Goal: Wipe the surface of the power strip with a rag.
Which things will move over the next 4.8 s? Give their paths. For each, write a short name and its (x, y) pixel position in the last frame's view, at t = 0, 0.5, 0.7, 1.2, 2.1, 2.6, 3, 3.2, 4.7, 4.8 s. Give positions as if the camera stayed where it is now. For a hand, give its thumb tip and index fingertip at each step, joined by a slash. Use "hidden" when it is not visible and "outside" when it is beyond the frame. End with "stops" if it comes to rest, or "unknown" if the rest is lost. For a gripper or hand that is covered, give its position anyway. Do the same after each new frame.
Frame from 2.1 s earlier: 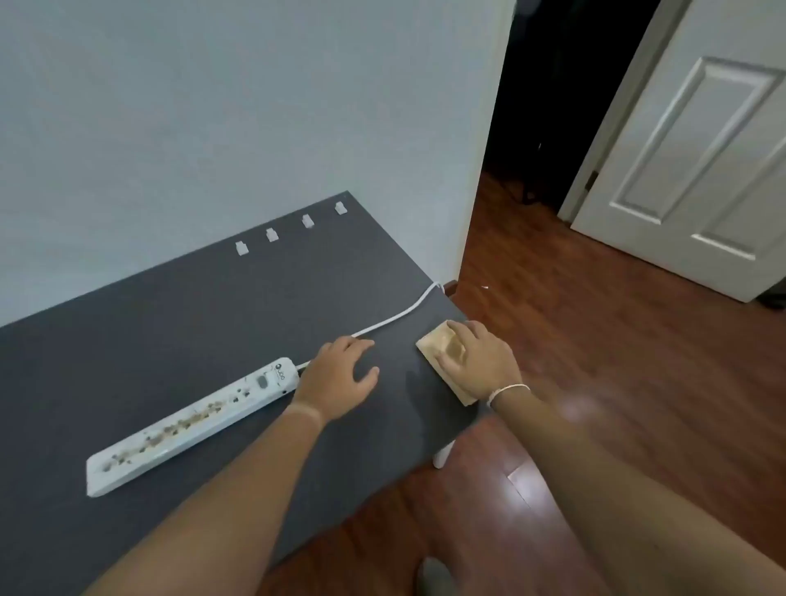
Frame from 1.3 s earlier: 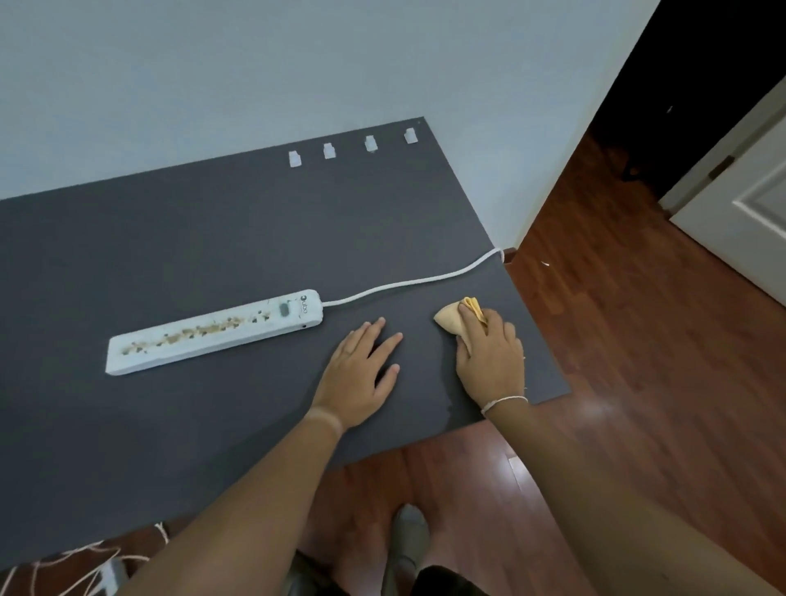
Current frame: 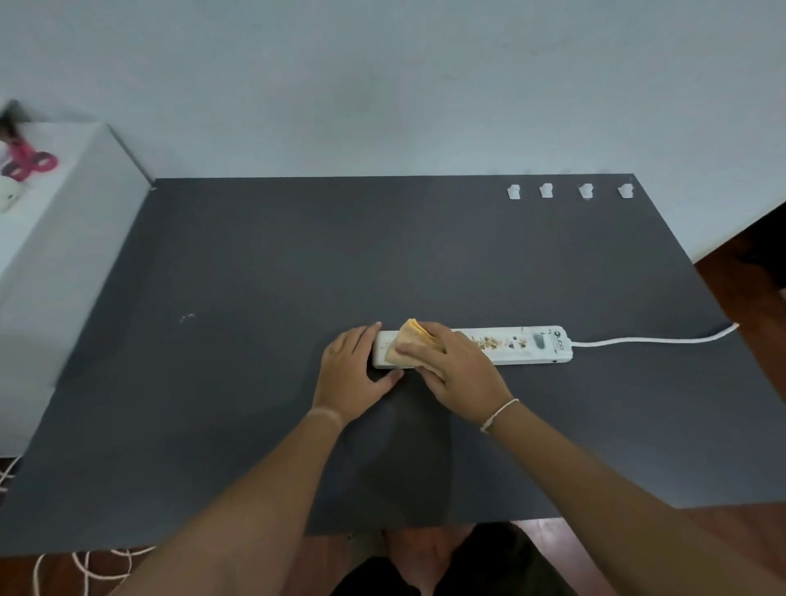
yellow folded rag: (409, 344) (415, 309) (390, 336) (420, 306) (457, 310) (462, 330) (499, 307) (505, 309) (544, 336) (556, 318)
left hand: (401, 369)/(377, 325) (399, 364)/(378, 327) (400, 363)/(378, 328) (400, 365)/(377, 326) (399, 365)/(378, 327) (401, 366)/(379, 328) (403, 363)/(377, 321) (458, 362)/(437, 313) (513, 358)/(498, 315) (507, 356)/(497, 317)
right hand: (418, 364)/(397, 346) (429, 331)/(409, 320) (412, 359)/(388, 354) (435, 336)/(411, 320) (471, 341)/(446, 324) (483, 356)/(455, 344) (512, 339)/(488, 318) (514, 337)/(490, 319) (562, 357)/(530, 351) (572, 344)/(545, 333)

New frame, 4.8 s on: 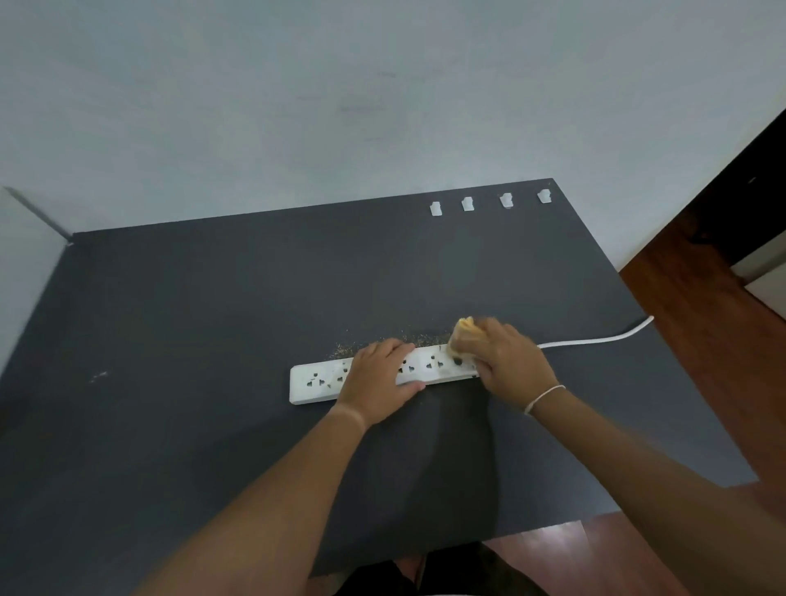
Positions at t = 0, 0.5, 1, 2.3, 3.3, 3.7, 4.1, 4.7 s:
yellow folded rag: (463, 337) (446, 351) (494, 322) (460, 324) (446, 330) (480, 321) (486, 317) (418, 325)
left hand: (422, 379)/(413, 339) (422, 378)/(413, 340) (421, 379)/(412, 340) (421, 380)/(412, 341) (421, 382)/(411, 341) (421, 382)/(412, 341) (421, 382)/(412, 342) (340, 398)/(321, 355)
right hand: (482, 359)/(457, 351) (471, 370)/(444, 367) (513, 346)/(486, 334) (478, 348)/(452, 340) (450, 348)/(439, 337) (484, 334)/(479, 326) (492, 327)/(489, 322) (426, 336)/(418, 329)

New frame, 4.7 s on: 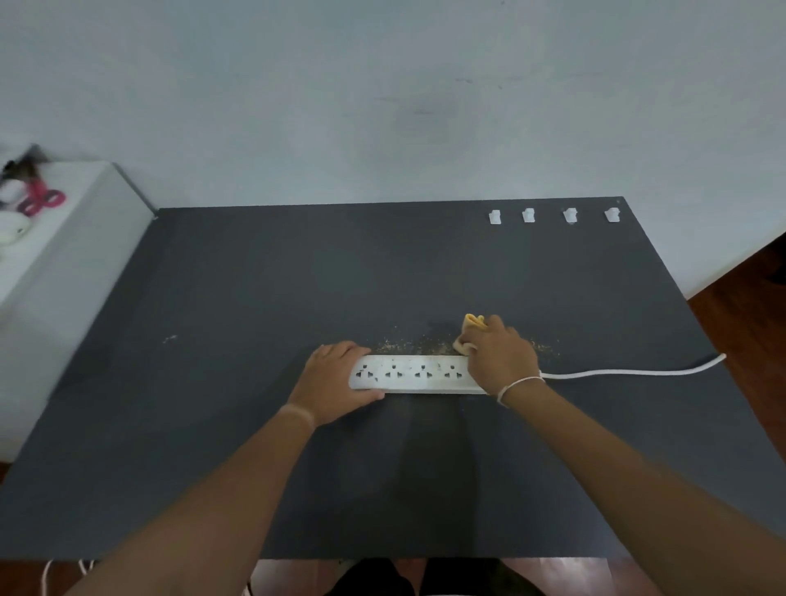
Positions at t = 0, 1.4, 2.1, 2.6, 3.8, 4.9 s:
yellow folded rag: (469, 331) (362, 344) (428, 355) (418, 370) (549, 360) (548, 343)
left hand: (385, 391)/(370, 347) (361, 390)/(354, 351) (359, 391)/(349, 347) (358, 391)/(350, 347) (488, 392)/(481, 342) (488, 382)/(486, 349)
right hand: (476, 343)/(468, 335) (366, 366)/(356, 350) (436, 383)/(419, 365) (430, 401)/(412, 380) (558, 384)/(535, 366) (552, 363)/(533, 348)

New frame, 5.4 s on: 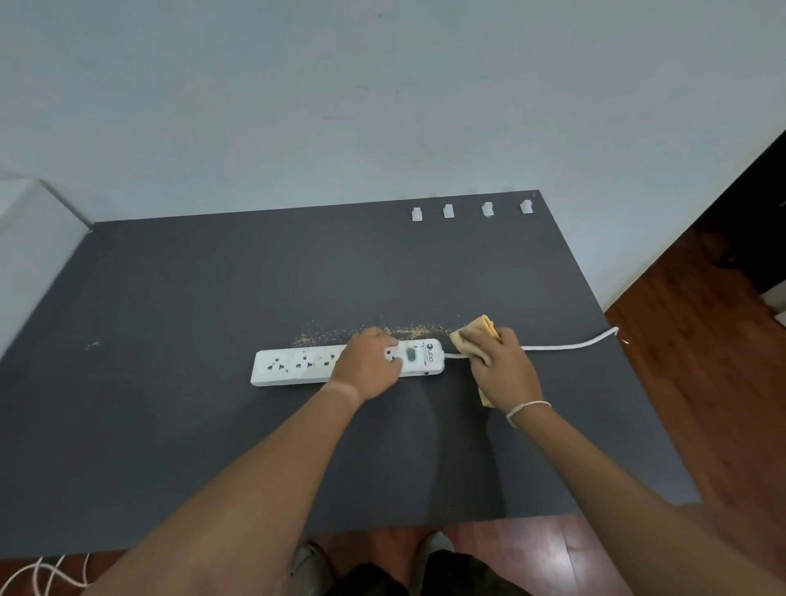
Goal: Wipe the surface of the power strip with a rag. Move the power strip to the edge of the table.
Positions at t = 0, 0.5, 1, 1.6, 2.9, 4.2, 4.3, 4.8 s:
yellow folded rag: (476, 343) (502, 378) (556, 405) (569, 419) (574, 414) hidden hidden hidden
white power strip with cable: (349, 362) (349, 362) (349, 362) (349, 362) (348, 358) (317, 240) (318, 241) (312, 244)
left hand: (397, 355)/(397, 337) (495, 343)/(491, 345) (544, 360)/(540, 359) (554, 387)/(551, 375) (398, 364)/(401, 326) (349, 229)/(354, 207) (351, 229)/(356, 207) (386, 220)/(384, 199)
right hand: (476, 357)/(462, 330) (479, 373)/(524, 317) (563, 394)/(563, 383) (589, 421)/(575, 413) (471, 355)/(467, 351) (442, 218)/(435, 214) (442, 216)/(435, 211) (436, 221)/(434, 215)

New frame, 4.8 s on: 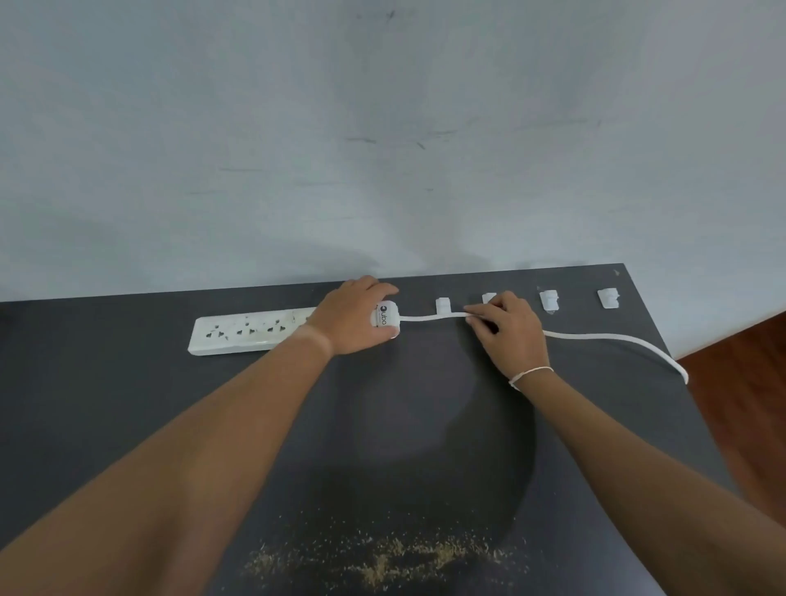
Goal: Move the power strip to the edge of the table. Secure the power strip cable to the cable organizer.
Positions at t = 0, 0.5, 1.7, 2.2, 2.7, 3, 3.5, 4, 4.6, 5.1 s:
white power strip with cable: (295, 328) (320, 316) stops
left hand: (398, 328)/(396, 288) (447, 302)/(447, 301) (447, 302)/(445, 305) (496, 297)/(493, 297) (491, 285)/(490, 299) (498, 295)/(494, 297) (545, 298)/(541, 290) (552, 287)/(548, 296) (557, 293)/(553, 297) (613, 289)/(607, 281)
right hand: (472, 319)/(470, 310) (475, 312)/(462, 306) (491, 313)/(474, 296) (521, 308)/(512, 307) (520, 305)/(508, 300) (518, 303)/(510, 298) (587, 311)/(587, 312) (586, 301)/(577, 304) (603, 304)/(591, 292) (640, 305)/(630, 298)

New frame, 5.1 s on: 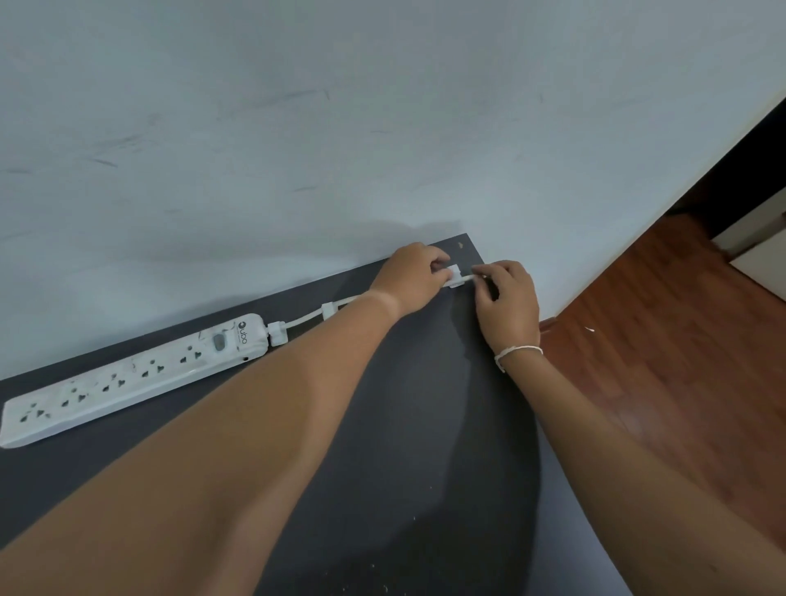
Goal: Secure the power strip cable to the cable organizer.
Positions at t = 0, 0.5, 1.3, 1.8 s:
left hand: (450, 267)/(447, 257) (454, 263)/(450, 273) (390, 286)/(386, 257) (124, 408)/(108, 376)
right hand: (481, 276)/(473, 270) (481, 275)/(474, 273) (466, 280)/(464, 261) (230, 374)/(229, 344)

